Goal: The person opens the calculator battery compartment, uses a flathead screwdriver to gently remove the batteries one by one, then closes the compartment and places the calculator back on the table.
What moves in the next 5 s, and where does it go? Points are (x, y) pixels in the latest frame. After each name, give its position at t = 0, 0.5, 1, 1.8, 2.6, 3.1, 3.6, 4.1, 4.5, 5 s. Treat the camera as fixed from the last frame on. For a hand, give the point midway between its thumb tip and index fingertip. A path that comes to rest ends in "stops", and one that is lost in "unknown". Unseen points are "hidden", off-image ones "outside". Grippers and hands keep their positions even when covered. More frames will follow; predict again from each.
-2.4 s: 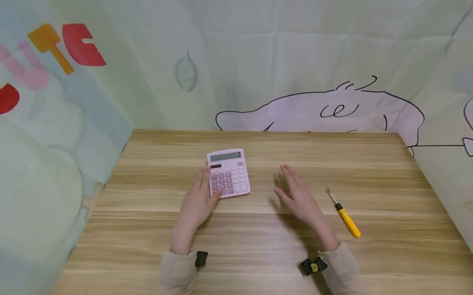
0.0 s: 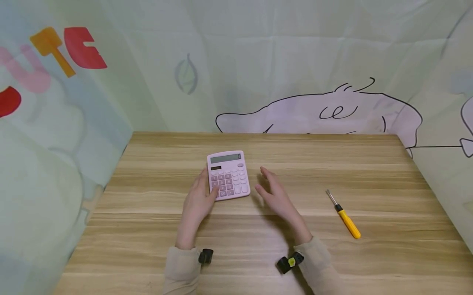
right hand: (249, 175) (245, 176) (243, 174) (239, 173) stops

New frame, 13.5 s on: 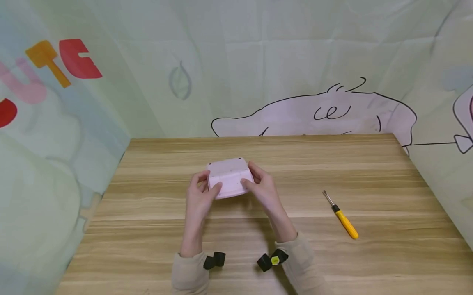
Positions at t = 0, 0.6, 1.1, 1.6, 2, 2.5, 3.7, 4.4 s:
pink battery cover: (231, 179) (231, 182) (232, 186) (232, 188) stops

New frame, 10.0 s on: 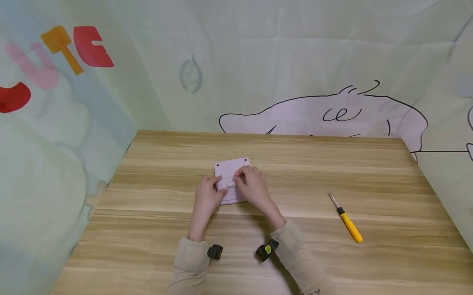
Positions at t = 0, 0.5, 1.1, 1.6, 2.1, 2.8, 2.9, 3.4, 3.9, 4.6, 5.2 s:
pink battery cover: (233, 183) (233, 183) (233, 183) (233, 182) (236, 181) (245, 180) (246, 180) (252, 181) (257, 180) (264, 178) (269, 177)
right hand: (226, 177) (226, 177) (227, 176) (228, 175) (232, 174) (240, 173) (242, 174) (247, 174) (253, 173) (259, 172) (265, 172)

